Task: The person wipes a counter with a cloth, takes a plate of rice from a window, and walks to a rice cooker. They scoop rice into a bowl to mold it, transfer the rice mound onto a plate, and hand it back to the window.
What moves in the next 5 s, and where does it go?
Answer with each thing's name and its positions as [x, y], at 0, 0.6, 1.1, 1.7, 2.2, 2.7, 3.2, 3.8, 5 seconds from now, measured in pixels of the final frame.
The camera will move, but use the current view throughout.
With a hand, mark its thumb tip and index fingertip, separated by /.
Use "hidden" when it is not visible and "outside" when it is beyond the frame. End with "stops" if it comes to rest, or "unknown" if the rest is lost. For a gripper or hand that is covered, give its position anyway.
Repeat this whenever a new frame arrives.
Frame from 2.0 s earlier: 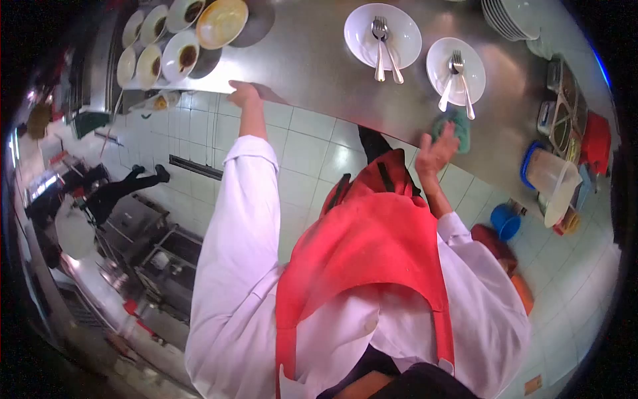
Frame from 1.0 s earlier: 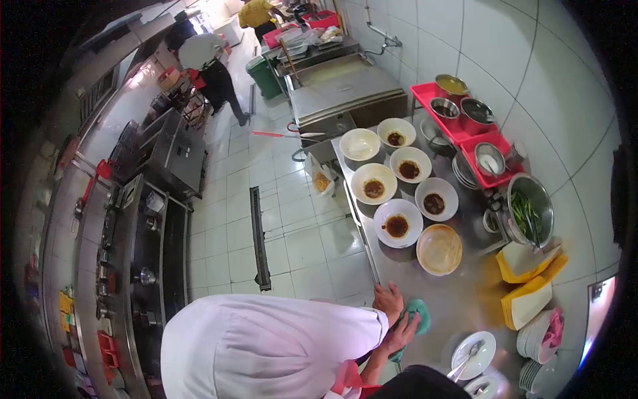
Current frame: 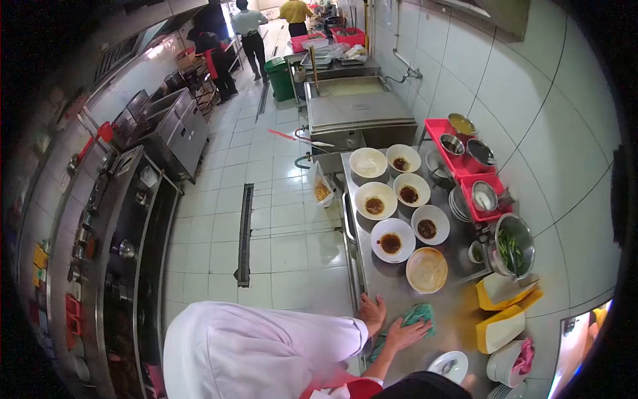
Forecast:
green cloth: [414, 321] [367, 346] [319, 390] [335, 370] [315, 385] [321, 363] [329, 395] outside outside
left hand: [378, 299]/[365, 298] [365, 302]/[368, 301] [318, 380]/[324, 363] [335, 366]/[327, 366] [323, 387]/[309, 376] [287, 369]/[277, 372] [328, 380]/[327, 380] [352, 393]/[352, 390] [351, 393]/[351, 388]
right hand: [405, 323]/[423, 320] [357, 364]/[363, 356] [326, 393]/[319, 386] [344, 370]/[346, 365] [325, 379]/[331, 375] [359, 338]/[358, 341] [326, 393]/[324, 387] outside/[383, 395] outside

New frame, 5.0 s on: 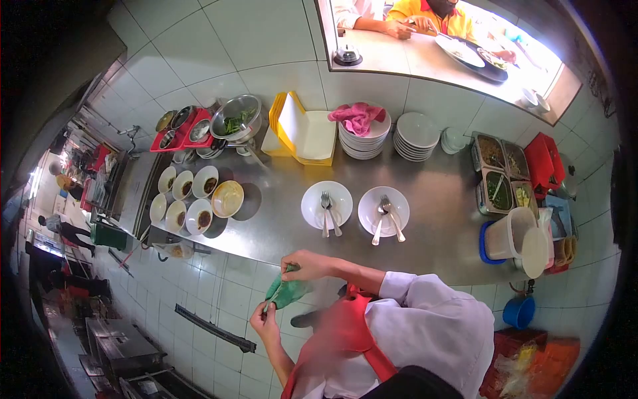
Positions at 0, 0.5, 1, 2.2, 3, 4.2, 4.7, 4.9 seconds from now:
green cloth: [285, 291] [278, 293] [285, 307] [282, 301] [284, 300] [282, 301] [260, 289] [243, 265]
left hand: [271, 305]/[270, 303] [267, 308]/[262, 305] [268, 306]/[266, 304] [266, 308]/[261, 304] [267, 308]/[262, 303] [260, 304]/[258, 301] [227, 285]/[226, 283] [230, 256]/[228, 252]
right hand: [286, 280]/[287, 274] [288, 284]/[291, 277] [302, 298]/[294, 292] [298, 290]/[288, 285] [299, 287]/[289, 284] [296, 289]/[289, 285] [296, 283]/[293, 278] [307, 271]/[303, 266]

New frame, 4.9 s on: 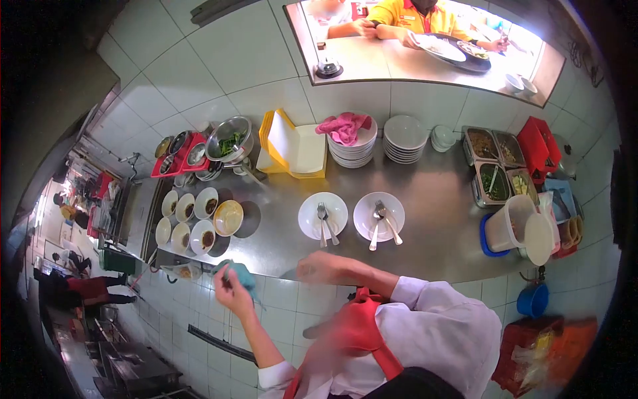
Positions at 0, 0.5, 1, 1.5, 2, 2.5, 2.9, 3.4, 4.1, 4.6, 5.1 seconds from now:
green cloth: [239, 276] [281, 251] [279, 245] stops
white plate: [439, 47] [439, 47] [439, 47] [355, 64] [323, 103] [205, 333] [219, 339] [203, 370] outside outside outside
metal spoon and fork: hidden hidden [356, 61] [343, 69] [324, 110] [230, 327] [233, 348] [220, 371] outside outside outside
mound of white rice: hidden [417, 43] [417, 43] [361, 65] [339, 95] [207, 322] [213, 336] [198, 367] outside outside outside
left hand: [230, 270]/[229, 267] [301, 271]/[292, 260] [301, 273]/[292, 261] [299, 273]/[292, 260] [290, 271]/[284, 261] [219, 345]/[218, 325] [233, 370]/[225, 354] [225, 390]/[216, 376] outside outside outside
right hand: [305, 280]/[302, 276] [426, 135]/[421, 139] [383, 70]/[385, 73] [368, 77]/[361, 75] [367, 118]/[361, 108] [250, 306]/[239, 304] [222, 309]/[211, 305] [197, 346]/[194, 342] [191, 394]/[185, 392] outside outside

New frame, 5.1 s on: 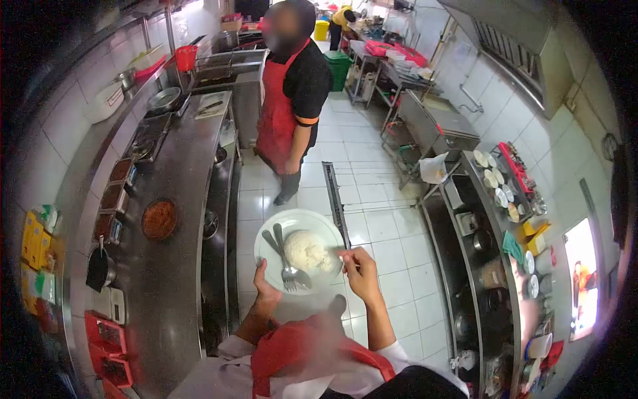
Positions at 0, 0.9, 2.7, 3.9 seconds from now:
white plate: [299, 250] [288, 266] outside outside
metal spoon and fork: [284, 261] [273, 275] outside outside
mound of white rice: [306, 249] [293, 266] outside outside
left hand: [264, 261]/[274, 249] [257, 276]/[268, 263] outside outside
right hand: [348, 258]/[343, 257] [378, 296]/[375, 294] [348, 370]/[347, 365] outside/[244, 398]

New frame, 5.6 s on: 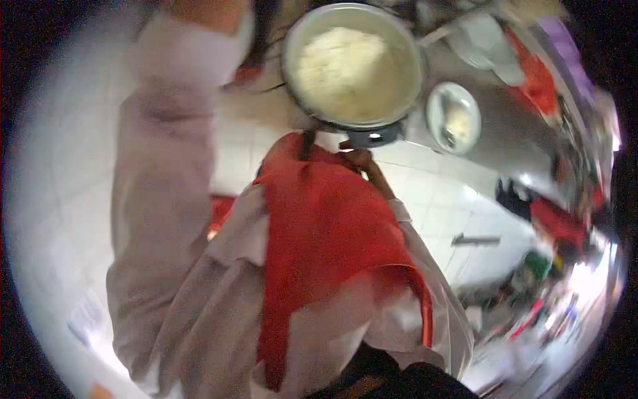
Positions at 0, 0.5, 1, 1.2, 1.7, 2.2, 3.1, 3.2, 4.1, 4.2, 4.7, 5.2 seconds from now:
white plate: [453, 118] [456, 118] [445, 118] [434, 112] [467, 123] [455, 120] [445, 94] [444, 89] [467, 133] [468, 133] [470, 131] [466, 125]
metal spoon and fork: [445, 128] [445, 128] [445, 128] [450, 119] [441, 134] [388, 45] [267, 57] [273, 58] [461, 79] [479, 69] [483, 42] [485, 39]
mound of white rice: [458, 122] [462, 122] [452, 119] [438, 117] [470, 130] [463, 123] [416, 73] [404, 74] stops
right hand: [340, 152]/[338, 145] [455, 146]/[457, 147] [445, 144]/[453, 147] [430, 139]/[432, 140] [463, 153]/[455, 149] [456, 149]/[451, 145] [468, 99]/[472, 102] [470, 97]/[474, 100] [478, 158]/[477, 153] [478, 157]/[477, 152] [481, 153]/[480, 158] [506, 137]/[513, 138]

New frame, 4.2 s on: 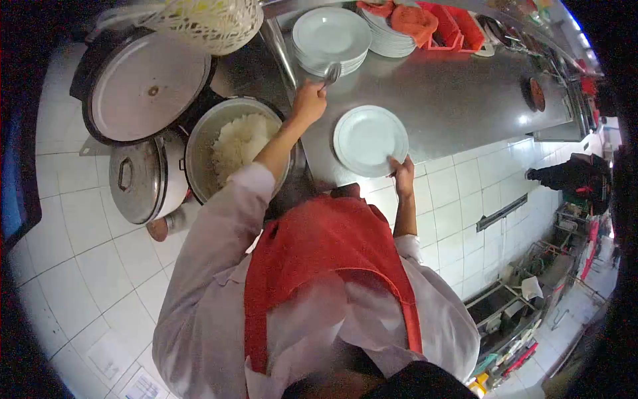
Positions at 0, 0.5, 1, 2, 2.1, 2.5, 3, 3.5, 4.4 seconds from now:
metal spoon and fork: [330, 76] [329, 41] [323, 38] stops
small yellow bowl: outside outside outside [172, 154] [175, 184] [167, 218] [170, 240] [166, 203] [196, 162]
white rice paddle: hidden hidden hidden [255, 151] [241, 151] [243, 157] [253, 165] [238, 177] [268, 167]
left hand: [321, 91]/[321, 86] [325, 51]/[322, 50] [208, 36]/[200, 41] [168, 171]/[138, 165] [169, 192]/[152, 187] [150, 228]/[147, 221] [150, 249]/[156, 235] [152, 212]/[153, 201] [165, 169]/[179, 156]
right hand: [393, 158]/[393, 151] [393, 152]/[397, 156] [407, 117]/[419, 111] [290, 134]/[290, 122] [260, 138]/[266, 132] [252, 159]/[253, 152] [259, 158]/[258, 151] [245, 175]/[247, 172] [278, 157]/[282, 153]

